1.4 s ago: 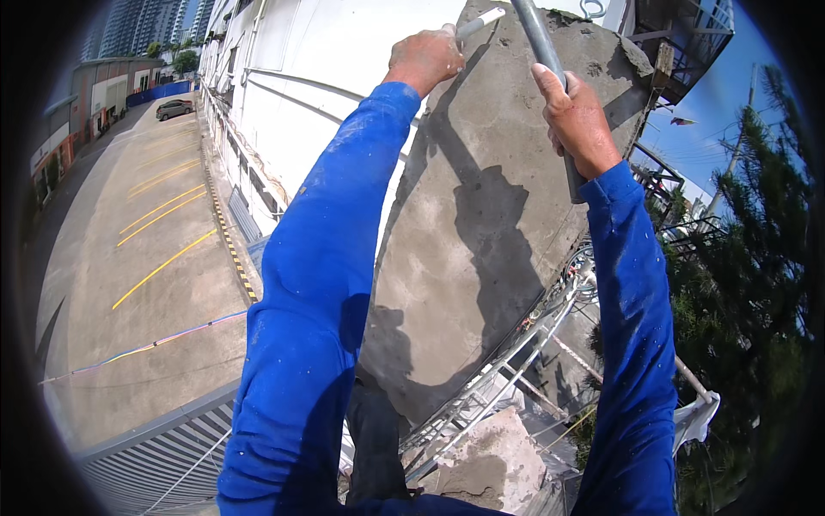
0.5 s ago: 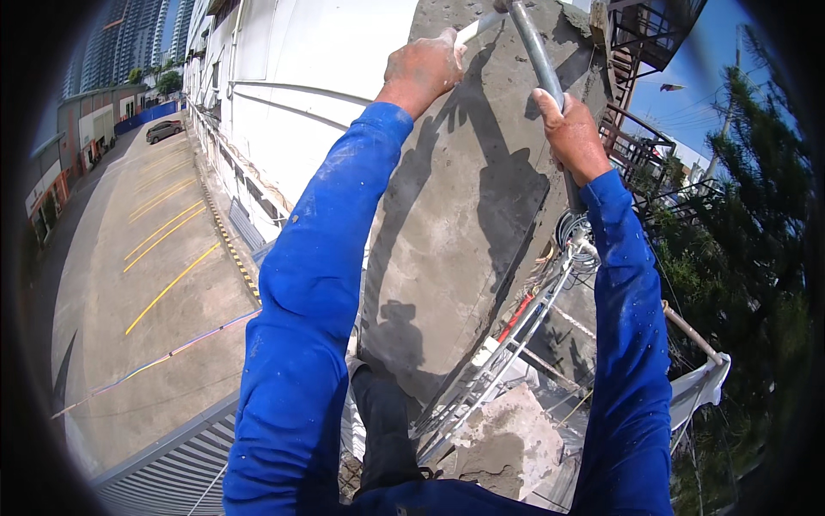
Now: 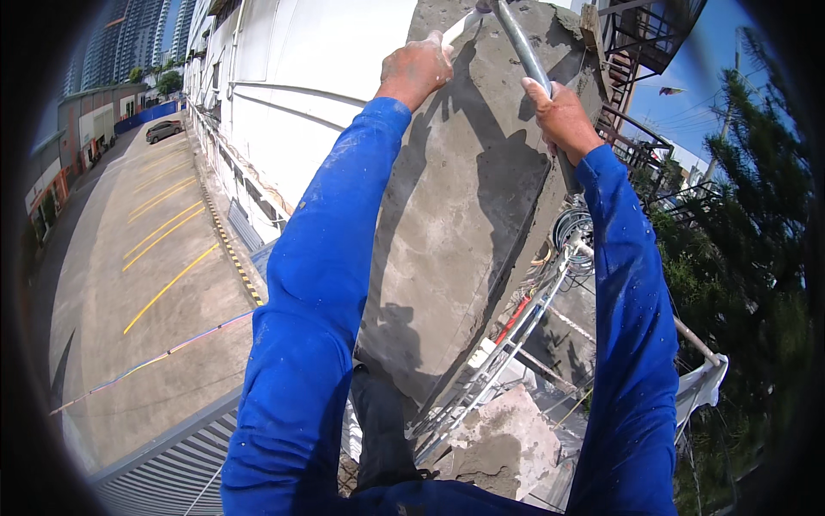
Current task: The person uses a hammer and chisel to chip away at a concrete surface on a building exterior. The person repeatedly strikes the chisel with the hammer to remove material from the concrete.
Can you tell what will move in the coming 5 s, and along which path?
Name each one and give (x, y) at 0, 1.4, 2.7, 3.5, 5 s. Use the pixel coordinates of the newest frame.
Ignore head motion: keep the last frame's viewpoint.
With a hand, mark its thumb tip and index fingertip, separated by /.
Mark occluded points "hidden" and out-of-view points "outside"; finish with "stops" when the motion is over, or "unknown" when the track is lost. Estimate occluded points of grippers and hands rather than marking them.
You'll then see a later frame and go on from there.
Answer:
claw hammer with metal handle: (531, 62) (673, 48) (466, 87) (511, 18) (441, 55)
flat white chisel tool: (459, 28) (456, 47) (399, 77) (420, 33) (402, 70)
left hand: (447, 50)/(435, 47) (437, 77)/(425, 65) (393, 96)/(380, 90) (404, 58)/(395, 53) (393, 96)/(382, 94)
right hand: (532, 75)/(550, 95) (613, 43)/(605, 51) (467, 110)/(483, 128) (491, 30)/(502, 51) (433, 71)/(458, 96)

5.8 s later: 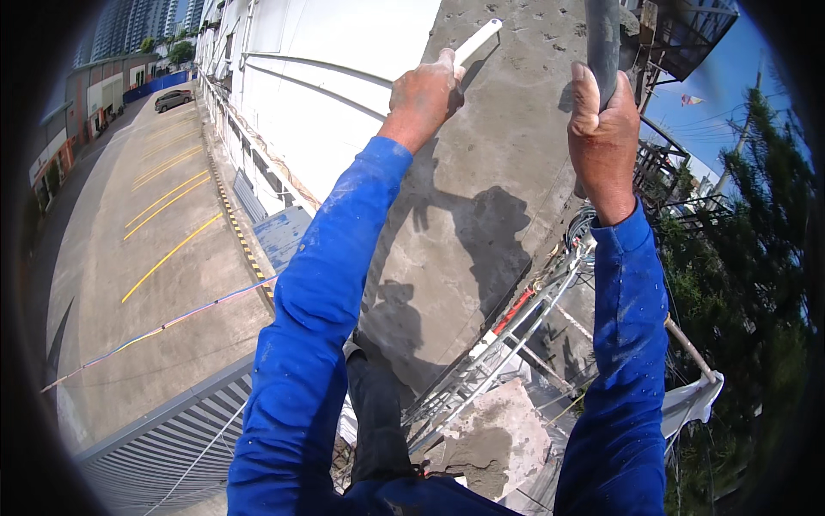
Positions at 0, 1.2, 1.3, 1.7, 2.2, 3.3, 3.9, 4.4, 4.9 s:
claw hammer with metal handle: (602, 45) (657, 115) (771, 123) (669, 131) (661, 124) (682, 104) (724, 51) (651, 27) (600, 22)
flat white chisel tool: (476, 41) (528, 65) (541, 56) (557, 63) (563, 50) (488, 86) (463, 72) (440, 54) (421, 63)
left hand: (458, 72)/(448, 63) (499, 96)/(487, 78) (512, 90)/(501, 70) (532, 92)/(520, 73) (538, 75)/(524, 56) (471, 125)/(458, 105) (448, 106)/(435, 97) (428, 88)/(414, 82) (413, 95)/(401, 88)
right hand: (573, 68)/(588, 80) (648, 135)/(641, 156) (753, 128)/(721, 133) (666, 162)/(659, 189) (657, 150)/(651, 177) (670, 138)/(651, 151) (706, 59)/(656, 59) (616, 14)/(597, 33) (544, 19)/(550, 43)

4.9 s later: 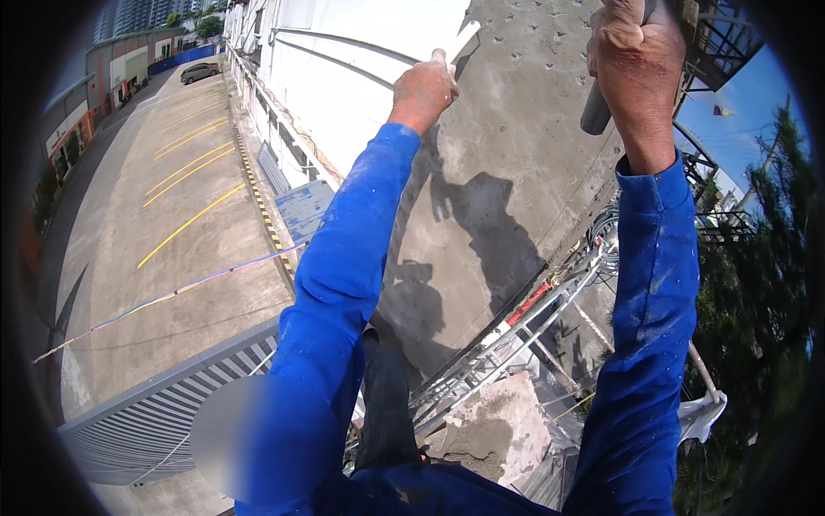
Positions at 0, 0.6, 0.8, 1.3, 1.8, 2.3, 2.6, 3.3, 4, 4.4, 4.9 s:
claw hammer with metal handle: (644, 13) (582, 12) (489, 68) (578, 105) (529, 15) (534, 56) (558, 81) (728, 147) (735, 163) (577, 113) (624, 126)
flat white chisel tool: (460, 41) (442, 52) (438, 50) (444, 67) (434, 78) (465, 69) (496, 73) (509, 87) (518, 85) (514, 96) (555, 95)
left hand: (451, 72)/(439, 64) (435, 70)/(424, 64) (429, 68)/(416, 65) (433, 94)/(421, 90) (435, 92)/(426, 91) (457, 92)/(446, 92) (478, 103)/(465, 104) (495, 119)/(484, 95) (505, 113)/(491, 113) (505, 117)/(489, 113) (538, 118)/(520, 112)
right hand: (589, 3)/(594, 29) outside/(548, 15) (493, 90)/(516, 109) outside (516, 31)/(529, 60) (523, 72)/(546, 97) (549, 107)/(575, 118) unknown

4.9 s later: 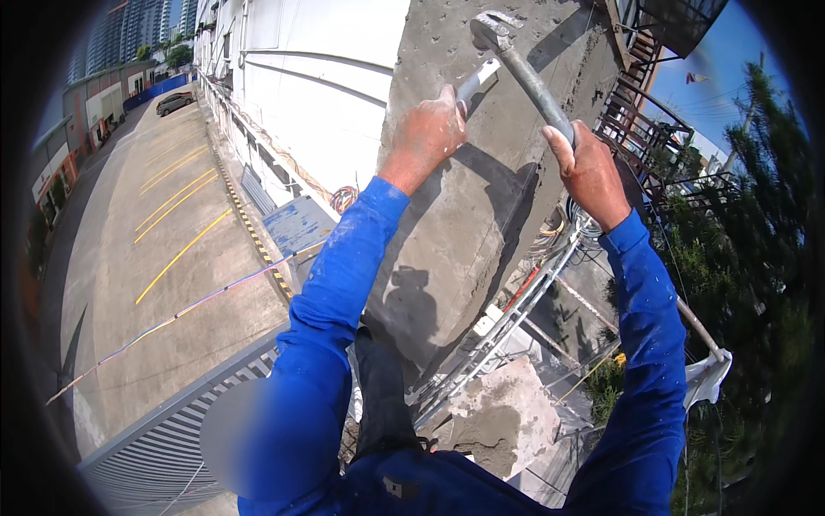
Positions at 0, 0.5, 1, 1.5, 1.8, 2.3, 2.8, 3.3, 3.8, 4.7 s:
claw hammer with metal handle: (539, 94) (638, 81) (735, 95) (741, 102) (570, 121) (524, 124) (525, 127) (496, 119) (466, 119) (433, 22)
flat white chisel tool: (476, 81) (497, 92) (500, 93) (490, 126) (491, 133) (471, 123) (464, 118) (436, 109) (421, 113) (382, 99)
left hand: (462, 105)/(447, 103) (481, 118)/(465, 112) (488, 119)/(472, 110) (477, 152)/(462, 149) (478, 159)/(458, 160) (456, 155)/(444, 151) (454, 147)/(441, 143) (432, 121)/(418, 123) (422, 132)/(407, 134) (383, 119)/(371, 122)
right hand: (546, 131)/(568, 141) (618, 115)/(620, 125) (701, 119)/(669, 119) (711, 115)/(665, 107) (577, 162)/(593, 191) (536, 166)/(559, 186) (542, 166)/(565, 186) (508, 147)/(534, 168) (476, 143)/(507, 155) (378, 44)/(415, 47)

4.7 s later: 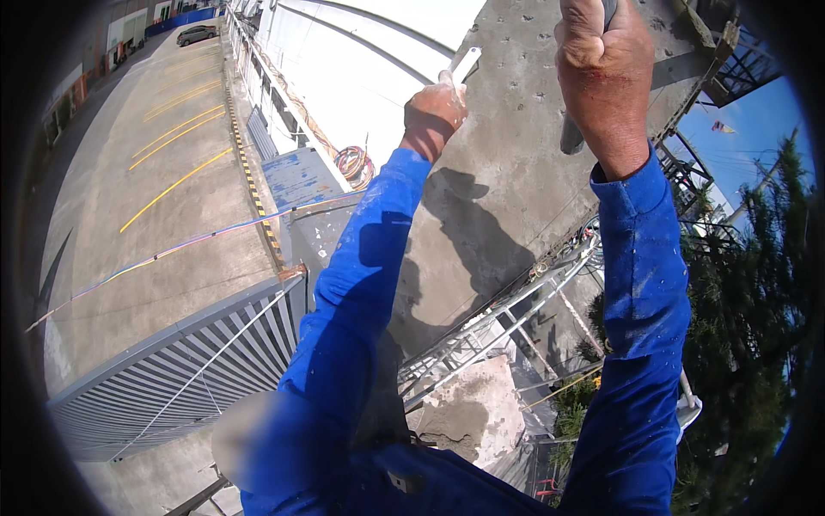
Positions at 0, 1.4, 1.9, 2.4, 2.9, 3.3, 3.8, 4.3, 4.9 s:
claw hammer with metal handle: (606, 15) (435, 417) (509, 392) (512, 310) (573, 232) (536, 259) (524, 210) (488, 193) (553, 166)
flat white chisel tool: (464, 67) hidden (409, 263) (539, 170) (539, 183) (529, 161) (514, 146) (490, 131) (505, 140)
left hand: (460, 89)/(444, 88) (284, 470)/(277, 462) (406, 292)/(391, 287) (527, 200)/(501, 201) (517, 204)/(514, 198) (512, 190)/(491, 187) (502, 183)/(479, 171) (484, 161)/(468, 155) (504, 163)/(488, 156)
right hand: (547, 7)/(562, 28) (432, 440)/(445, 443) (473, 415)/(476, 420) (501, 348)/(510, 332) (557, 275)/(564, 275) (562, 281)/(586, 259) (530, 257)/(558, 238) (515, 227)/(541, 205) (549, 203)/(551, 215)

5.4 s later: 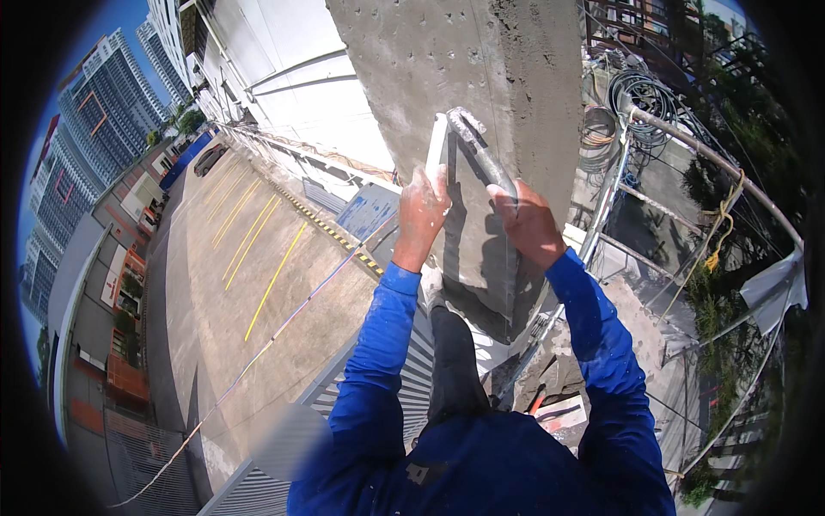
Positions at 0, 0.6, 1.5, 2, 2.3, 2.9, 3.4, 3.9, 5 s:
claw hammer with metal handle: (485, 157) (470, 163) (504, 202) (477, 204) (386, 348) (396, 234) (379, 212) (325, 220) (246, 214)
flat white chisel tool: (436, 146) (441, 149) (466, 188) (448, 195) (420, 165) (427, 140) (412, 135) (397, 121) (389, 101)
left hand: (446, 183)/(430, 182) (445, 165)/(431, 169) (470, 214)/(456, 204) (454, 209)/(440, 209) (430, 190)/(420, 198) (442, 162)/(434, 165) (425, 154)/(414, 165) (412, 149)/(404, 145) (409, 138)/(401, 125)
right hand: (479, 202)/(502, 192) (488, 195)/(511, 187) (504, 247)/(525, 236) (486, 236)/(506, 230) (407, 324)/(429, 270) (420, 237)/(443, 206) (399, 219)/(421, 181) (361, 217)/(367, 175) (307, 224)/(317, 170)

